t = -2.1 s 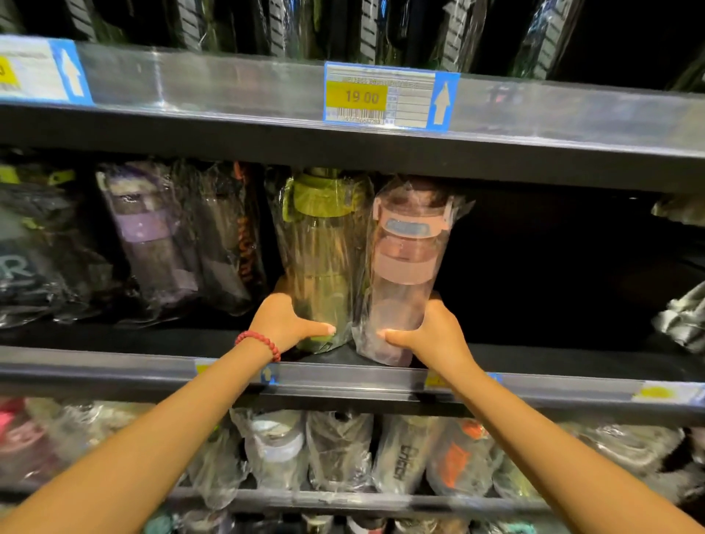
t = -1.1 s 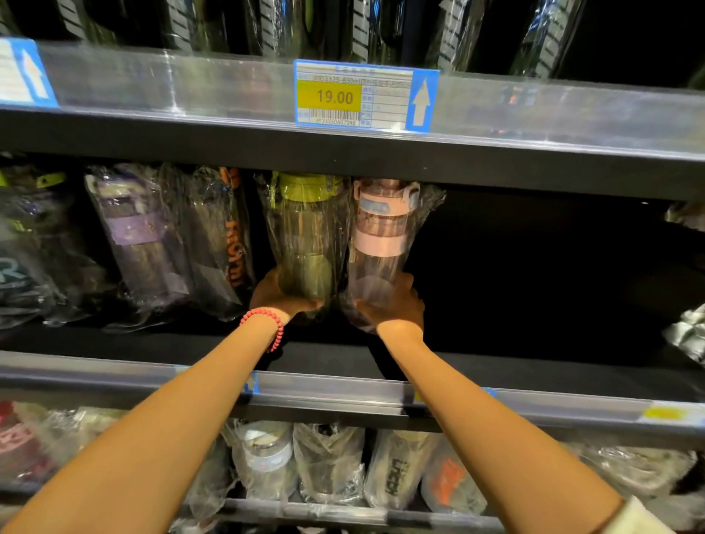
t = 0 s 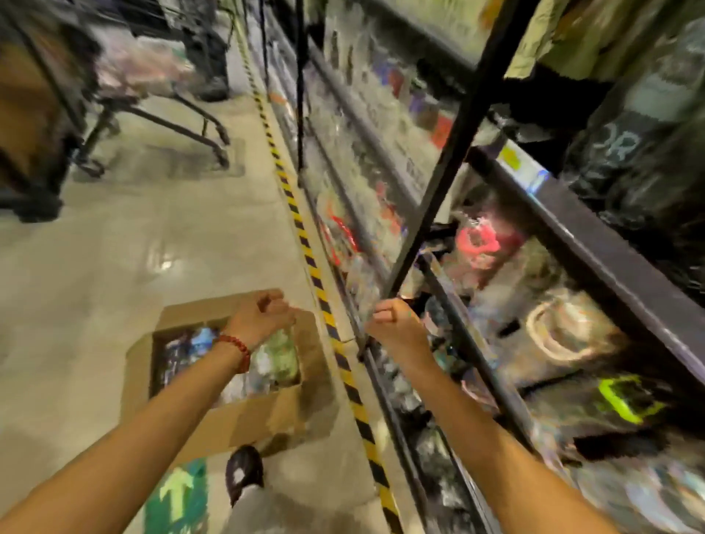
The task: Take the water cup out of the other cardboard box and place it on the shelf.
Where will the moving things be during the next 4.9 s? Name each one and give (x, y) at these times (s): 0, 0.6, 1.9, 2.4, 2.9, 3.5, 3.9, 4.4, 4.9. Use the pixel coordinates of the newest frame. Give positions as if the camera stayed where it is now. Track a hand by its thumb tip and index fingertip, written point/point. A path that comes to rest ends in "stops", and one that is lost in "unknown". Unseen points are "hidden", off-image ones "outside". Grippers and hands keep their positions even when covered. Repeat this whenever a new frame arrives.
blue bottle with dark handle: (201, 347) (201, 347) (205, 365) (211, 357) (206, 269) (269, 153) (453, 162) hidden hidden
lime green bottle with loop lid: (282, 355) (282, 355) (282, 353) (277, 353) (278, 274) (374, 198) (629, 287) hidden hidden
left hand: (291, 320)/(290, 305) (197, 372)/(183, 369) (220, 366)/(193, 373) (224, 357)/(201, 359) (223, 263)/(212, 254) (274, 169)/(276, 142) (463, 187)/(492, 158) unknown
right hand: (364, 323)/(373, 312) (263, 346)/(274, 340) (263, 360)/(286, 346) (259, 353)/(285, 339) (256, 279)/(283, 259) (327, 194)/(399, 183) (537, 278)/(680, 286) unknown

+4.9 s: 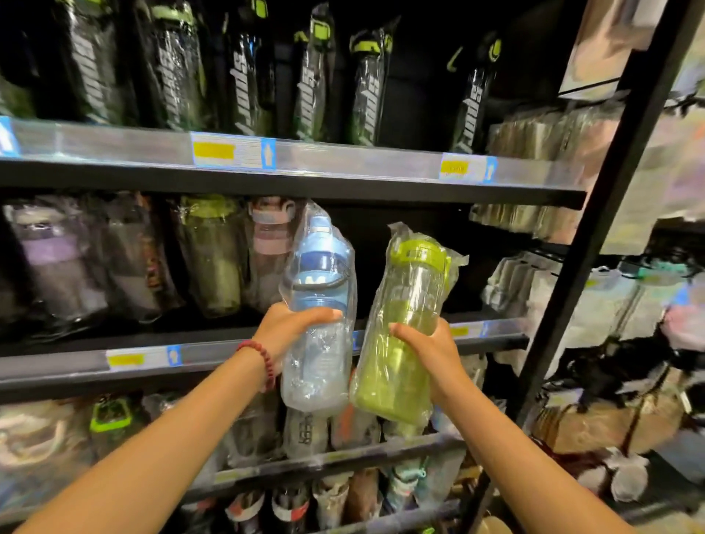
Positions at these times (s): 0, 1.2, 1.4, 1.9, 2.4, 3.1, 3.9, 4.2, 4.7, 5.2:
blue bottle with dark handle: (318, 312) (342, 271) (348, 269) (350, 275) (335, 262) (331, 259) (333, 257) (337, 250) stops
lime green bottle with loop lid: (405, 328) (405, 265) (398, 264) (401, 263) (387, 254) stops
left hand: (343, 316)/(335, 305) (365, 272)/(340, 259) (379, 275)/(351, 268) (363, 303)/(348, 305) (351, 289)/(320, 279) (351, 289)/(322, 273) (355, 278)/(321, 258) (357, 269)/(310, 257) (356, 276)/(321, 254) (357, 273)/(314, 260)
right hand: (389, 323)/(416, 314) (385, 278)/(400, 280) (380, 287)/(402, 285) (381, 296)/(396, 306) (372, 288)/(394, 263) (367, 285)/(389, 259) (374, 282)/(397, 258) (374, 282)/(396, 257) (368, 284)/(385, 259) (376, 281)/(401, 251)

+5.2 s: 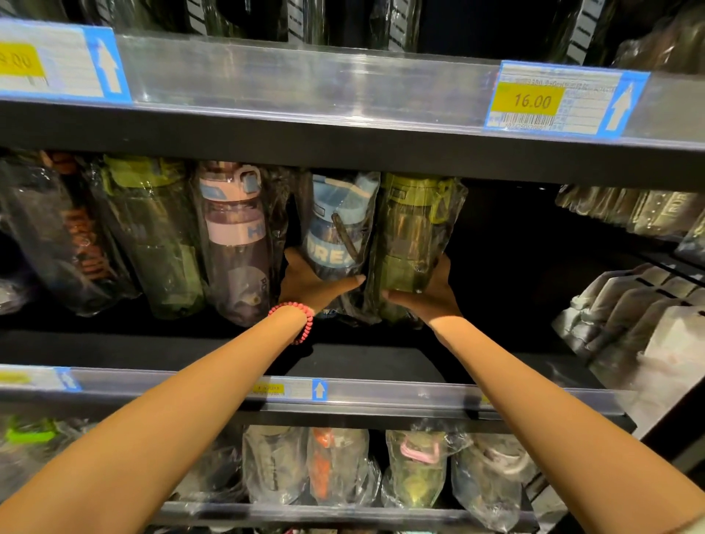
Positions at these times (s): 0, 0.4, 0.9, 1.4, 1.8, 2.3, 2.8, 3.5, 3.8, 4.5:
lime green bottle with loop lid: (409, 248) (422, 250) (425, 251) (412, 249) (411, 248) (414, 248) (408, 245) stops
left hand: (356, 278)/(303, 252) (357, 284)/(333, 249) (363, 280)/(329, 248) (358, 273)/(317, 245) (355, 285)/(311, 254) (350, 288)/(305, 259) (323, 289)/(294, 269) outside unknown
right hand: (385, 291)/(433, 248) (393, 288)/(431, 254) (401, 287)/(440, 254) (392, 289)/(427, 252) (388, 287)/(431, 250) (389, 288)/(438, 249) (417, 299)/(451, 273) outside outside outside

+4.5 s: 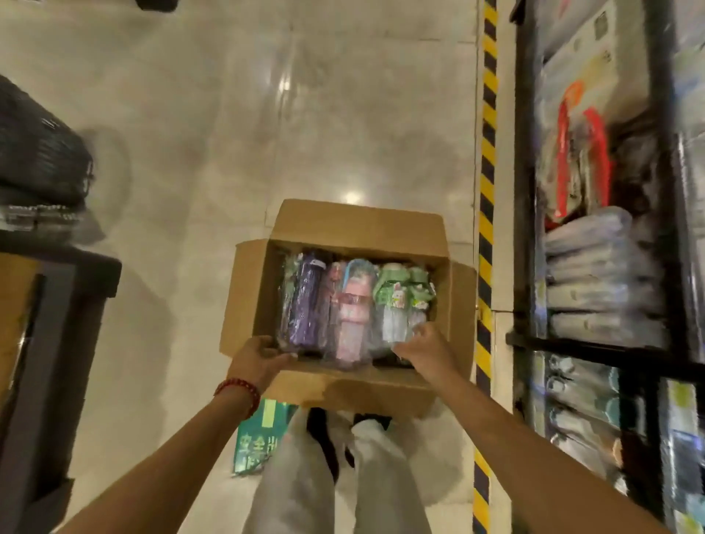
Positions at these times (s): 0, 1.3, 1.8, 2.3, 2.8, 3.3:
dark purple bottle: (305, 301) (309, 310) (387, 191) hidden hidden hidden
clear green bottle with rabbit picture and white cap: (393, 305) (403, 309) (601, 281) hidden hidden hidden
left hand: (297, 358)/(275, 345) (335, 302)/(303, 289) (441, 231)/(394, 152) unknown
right hand: (390, 344)/(410, 329) (387, 309)/(418, 293) (567, 292)/(691, 254) unknown

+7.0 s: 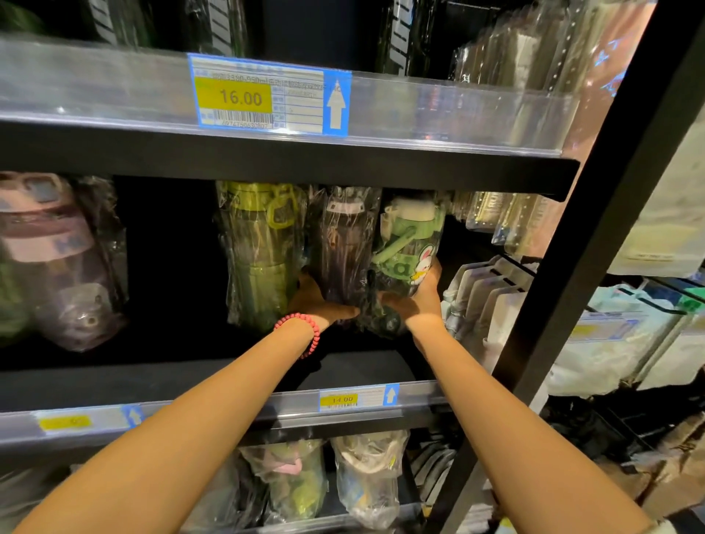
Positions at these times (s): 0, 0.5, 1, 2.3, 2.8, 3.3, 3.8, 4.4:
blue bottle with dark handle: (226, 242) (226, 242) (226, 242) hidden (218, 281) (181, 297) (189, 283) (188, 258)

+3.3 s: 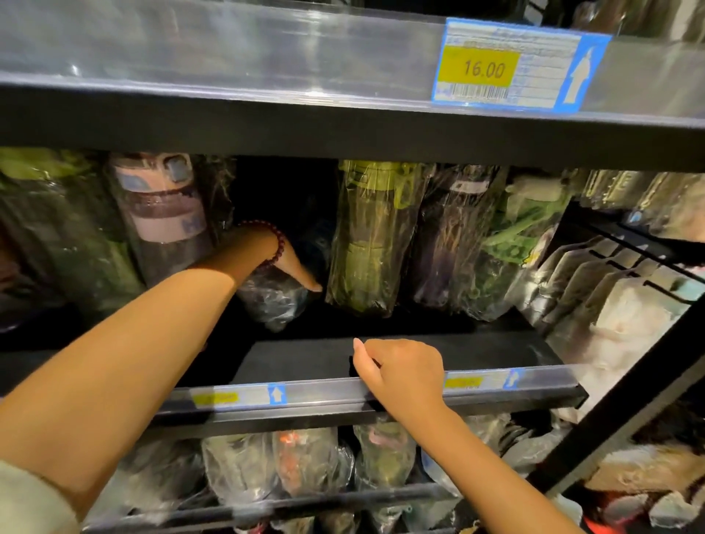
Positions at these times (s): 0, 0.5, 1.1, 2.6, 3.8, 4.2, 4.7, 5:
blue bottle with dark handle: (286, 277) (292, 264) (292, 238) (283, 231) hidden hidden hidden hidden
left hand: (308, 284)/(269, 260) (318, 289)/(284, 256) (314, 279)/(269, 236) (288, 290)/(256, 266) unknown

